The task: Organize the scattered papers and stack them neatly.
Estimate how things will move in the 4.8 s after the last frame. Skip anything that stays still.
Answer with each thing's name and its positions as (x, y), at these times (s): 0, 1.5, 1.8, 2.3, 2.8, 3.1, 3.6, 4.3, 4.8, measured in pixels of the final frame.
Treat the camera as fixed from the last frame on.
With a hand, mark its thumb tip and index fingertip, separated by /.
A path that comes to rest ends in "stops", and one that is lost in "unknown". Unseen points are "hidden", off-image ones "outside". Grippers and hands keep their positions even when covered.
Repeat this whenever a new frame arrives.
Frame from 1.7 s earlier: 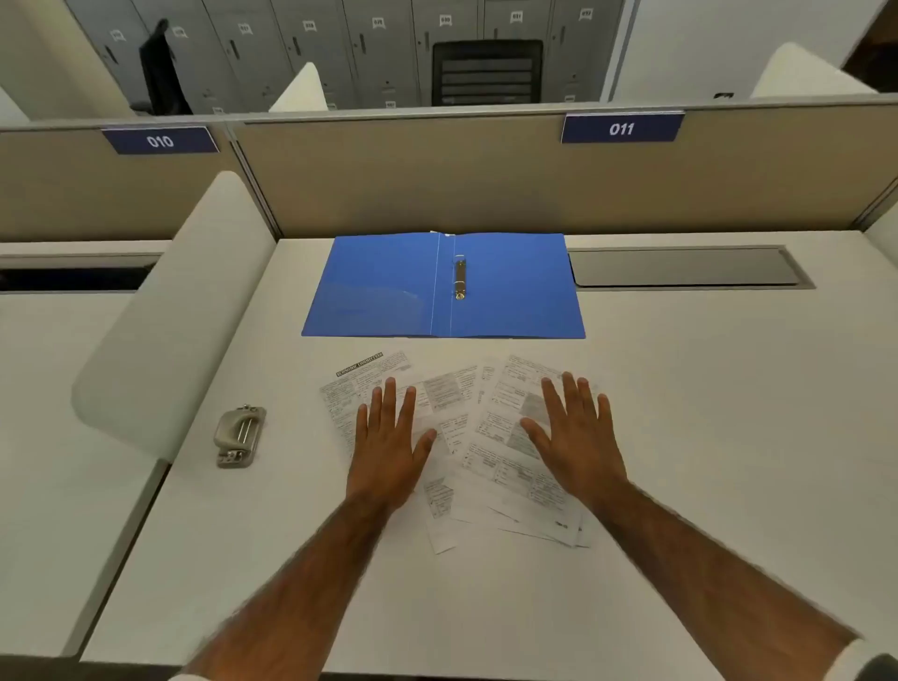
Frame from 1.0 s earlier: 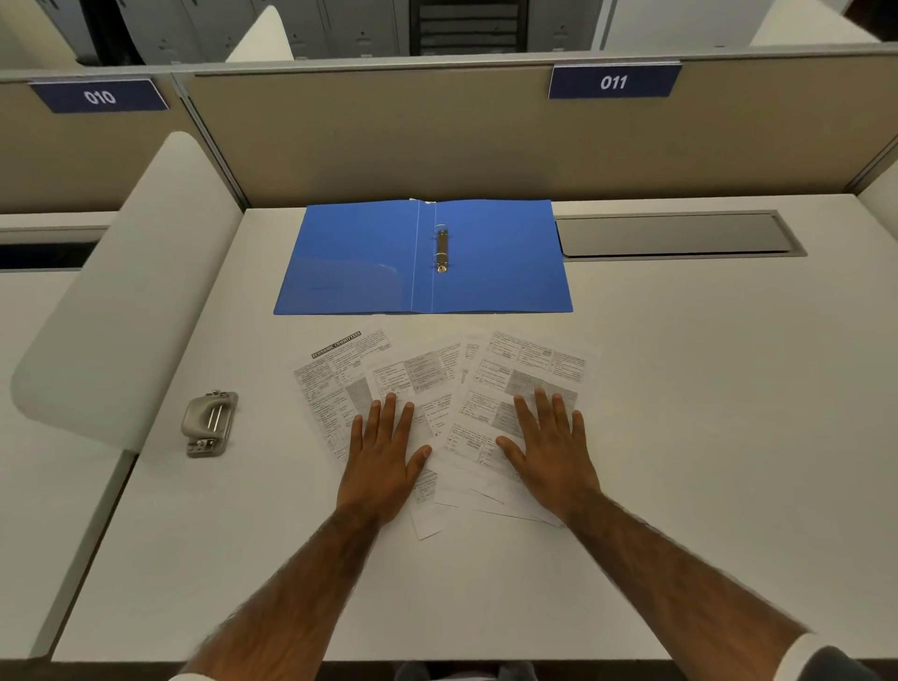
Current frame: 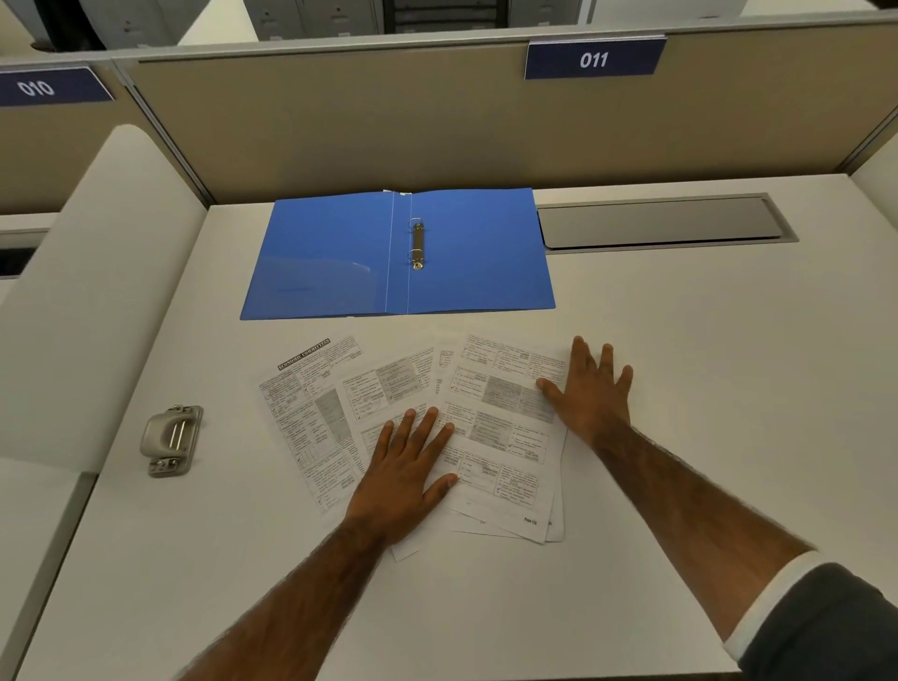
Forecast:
stack of printed papers: (498, 433) (491, 441) (490, 444) (491, 444) (483, 419) (490, 387) (490, 379) (446, 406) (435, 437)
left hand: (452, 471)/(445, 420) (466, 463)/(456, 411) (465, 463)/(456, 412) (464, 464)/(455, 412) (451, 399)/(421, 359) (437, 350)/(445, 342) (453, 360)/(448, 336) (399, 366)/(396, 354) (390, 431)/(367, 398)
right hand: (540, 379)/(577, 341) (533, 374)/(513, 376) (527, 388)/(540, 349) (541, 375)/(561, 368) (529, 402)/(524, 387) (523, 390)/(520, 360) (538, 375)/(525, 353) (488, 374)/(484, 370) (461, 392)/(463, 397)

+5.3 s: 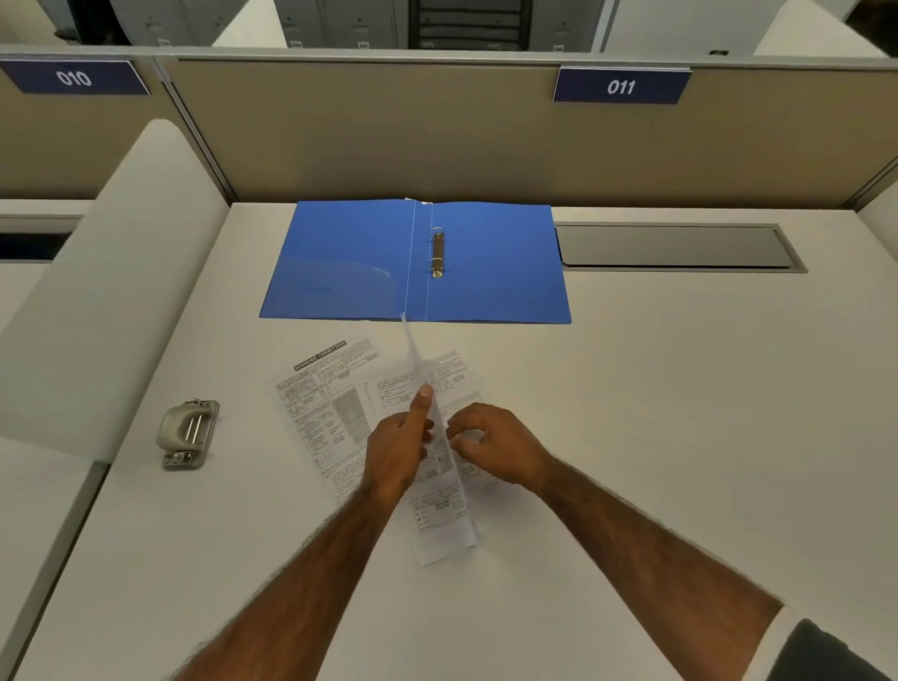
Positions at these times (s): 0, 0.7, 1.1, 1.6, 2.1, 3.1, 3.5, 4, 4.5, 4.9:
stack of printed papers: (439, 449) (433, 447) (457, 439) (468, 418) (513, 346) (404, 397) (355, 413) stops
left hand: (432, 387)/(442, 415) (426, 414)/(439, 427) (438, 392)/(453, 402) (436, 403)/(399, 371) (457, 349)/(462, 323) (352, 365)/(347, 359) (302, 388)/(301, 386) (305, 403)/(301, 400) stops
right hand: (449, 440)/(440, 440) (445, 385)/(455, 337) (477, 348)/(455, 365) (510, 406)/(494, 395) (544, 364)/(543, 330) (433, 355)/(437, 360) (389, 367)/(400, 373) (368, 396)/(391, 356) (373, 408)/(398, 359) (378, 395)/(397, 359)

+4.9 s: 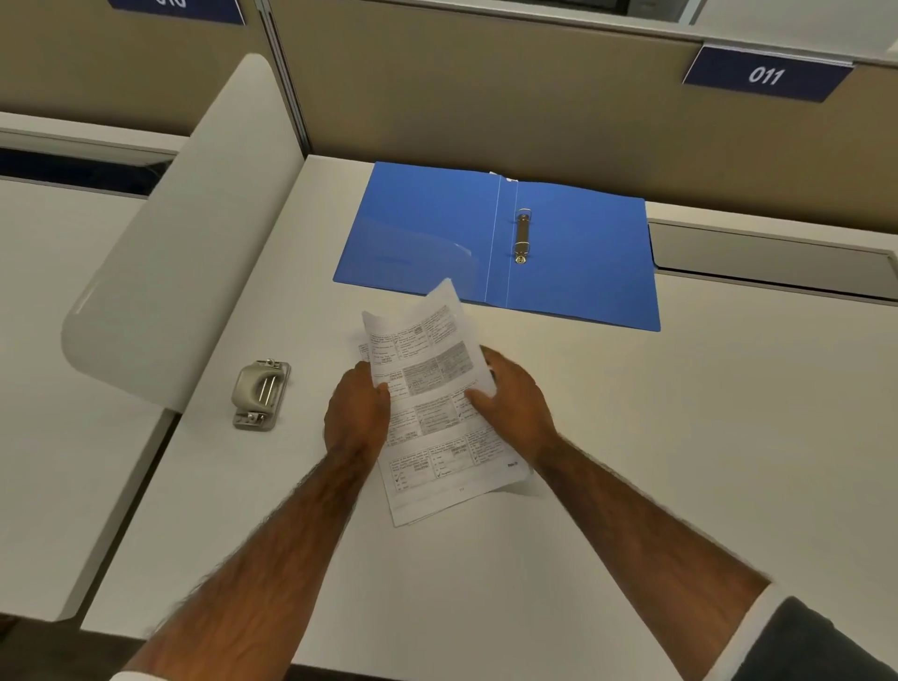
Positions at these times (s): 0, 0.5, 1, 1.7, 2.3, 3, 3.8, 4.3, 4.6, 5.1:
stack of printed papers: (436, 403) (478, 380) (604, 319) (597, 367) (595, 331) (580, 395) (579, 377) (576, 389) (588, 428) (614, 379)
left hand: (386, 379)/(380, 377) (420, 363)/(398, 347) (561, 325)/(556, 300) (555, 336)/(563, 326) (449, 310)/(479, 288) (513, 374)/(516, 359) (508, 366)/(500, 349) (500, 366)/(499, 351) (546, 352)/(549, 352) (534, 309)/(523, 291)
right hand: (462, 383)/(481, 346) (531, 371)/(527, 355) (639, 343)/(644, 308) (640, 373)/(638, 363) (663, 394)/(665, 363) (661, 403)/(670, 381) (664, 394)/(677, 375) (665, 403)/(667, 386) (674, 424)/(670, 414) (670, 386)/(660, 364)

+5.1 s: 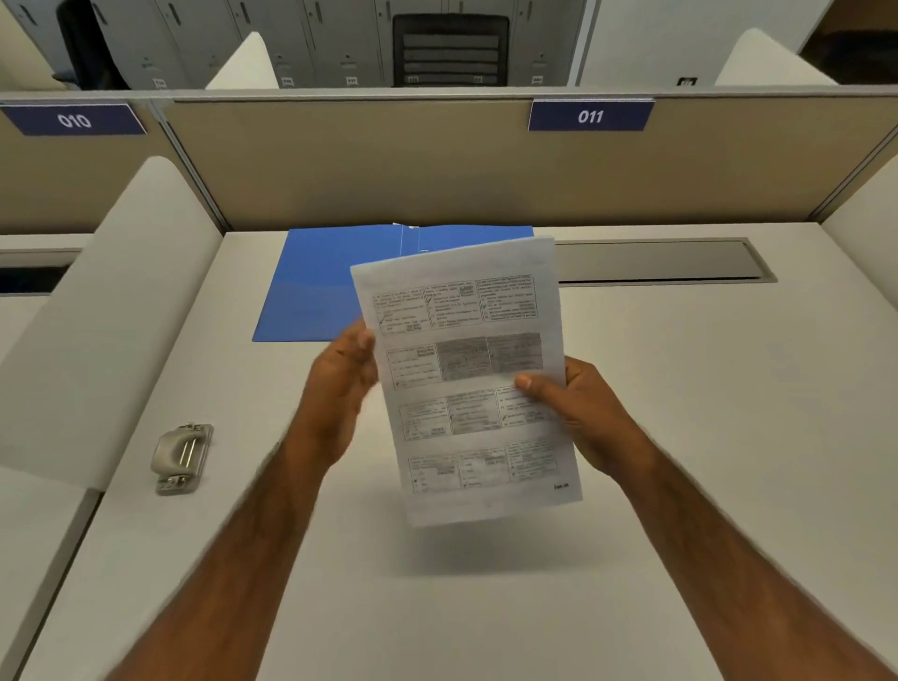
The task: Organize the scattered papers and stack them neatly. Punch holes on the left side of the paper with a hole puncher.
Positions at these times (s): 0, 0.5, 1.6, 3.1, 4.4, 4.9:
stack of printed papers: (470, 382) (468, 380) (472, 446) (474, 449) (500, 441) (481, 439)
metal hole puncher: (182, 458) (182, 458) (182, 458) (167, 452) (387, 434) (393, 436)
left hand: (384, 333)/(388, 320) (431, 368)/(427, 348) (415, 414)/(403, 409) (181, 445)/(163, 451) (396, 424)/(375, 433) (386, 420)/(379, 435)
right hand: (516, 379)/(507, 362) (508, 377)/(507, 353) (520, 428)/(516, 426) (528, 439)/(526, 442) (558, 440)/(559, 436) (540, 441)/(541, 436)

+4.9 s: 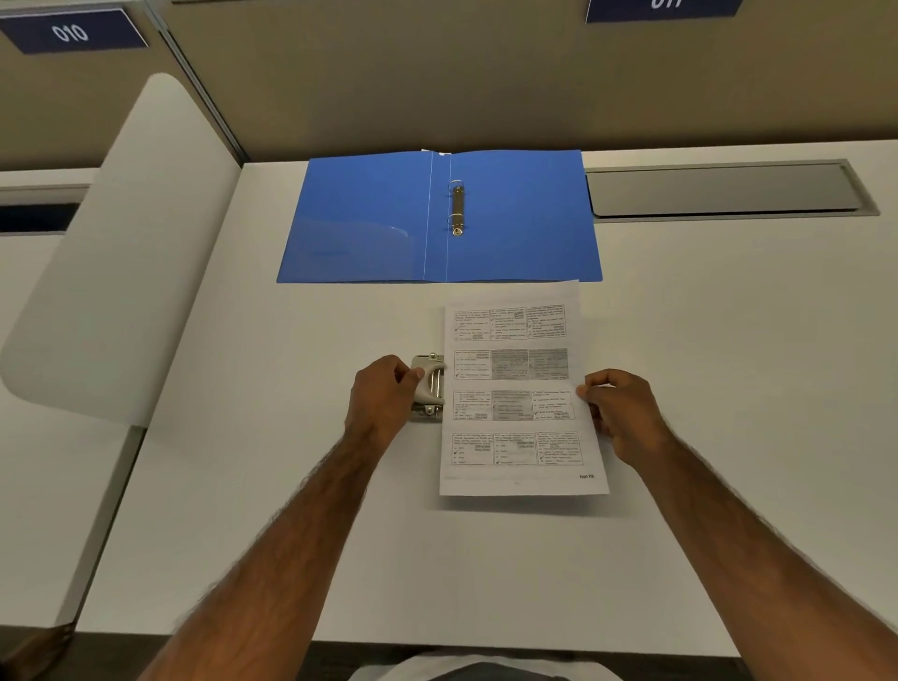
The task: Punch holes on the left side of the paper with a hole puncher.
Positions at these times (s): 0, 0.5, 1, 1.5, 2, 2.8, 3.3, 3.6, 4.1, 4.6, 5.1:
stack of printed papers: (516, 390) (498, 391) stops
left hand: (416, 368)/(409, 384) (417, 368)/(408, 385) (418, 367)/(413, 373) (420, 367)/(414, 372) (420, 367)/(415, 372) (426, 332)/(402, 323) (428, 321)/(394, 308) (433, 318)/(397, 307) (427, 319)/(398, 304) (429, 320)/(403, 306) (438, 337)/(409, 329)
right hand: (580, 394)/(582, 389) (562, 392)/(563, 390) (562, 384)/(564, 381) stops

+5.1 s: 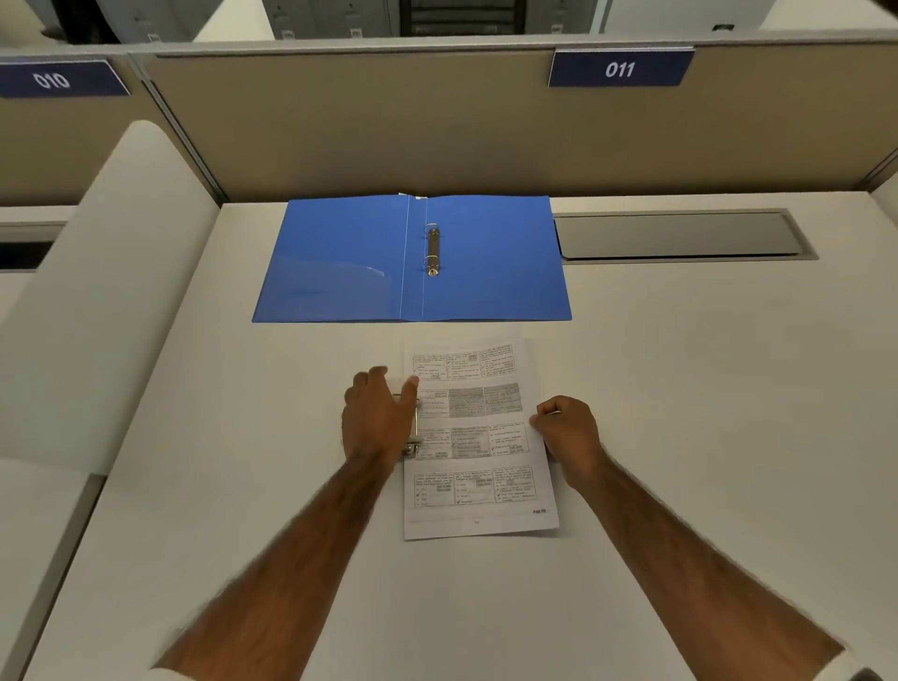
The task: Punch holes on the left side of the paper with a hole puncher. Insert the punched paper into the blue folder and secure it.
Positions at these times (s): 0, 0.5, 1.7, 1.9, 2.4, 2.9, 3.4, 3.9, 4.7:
stack of printed papers: (474, 427) (501, 425) (488, 415) (488, 415) (488, 415) (488, 415) (488, 415) (505, 426) (505, 425)
metal hole puncher: (406, 425) (405, 425) (274, 426) (200, 421) (175, 415) stops
left hand: (413, 378)/(385, 370) (412, 413)/(391, 410) (255, 417)/(260, 412) (182, 415)/(188, 410) (158, 408)/(163, 405) (342, 453)/(347, 418) (449, 480)/(445, 426) stops
right hand: (536, 420)/(538, 421) (563, 412)/(562, 417) (258, 460)/(263, 399) (190, 452)/(195, 400) (166, 445)/(173, 397) (367, 437)/(367, 409) (525, 468)/(558, 461) (548, 402)/(548, 429) (554, 361)/(529, 385)

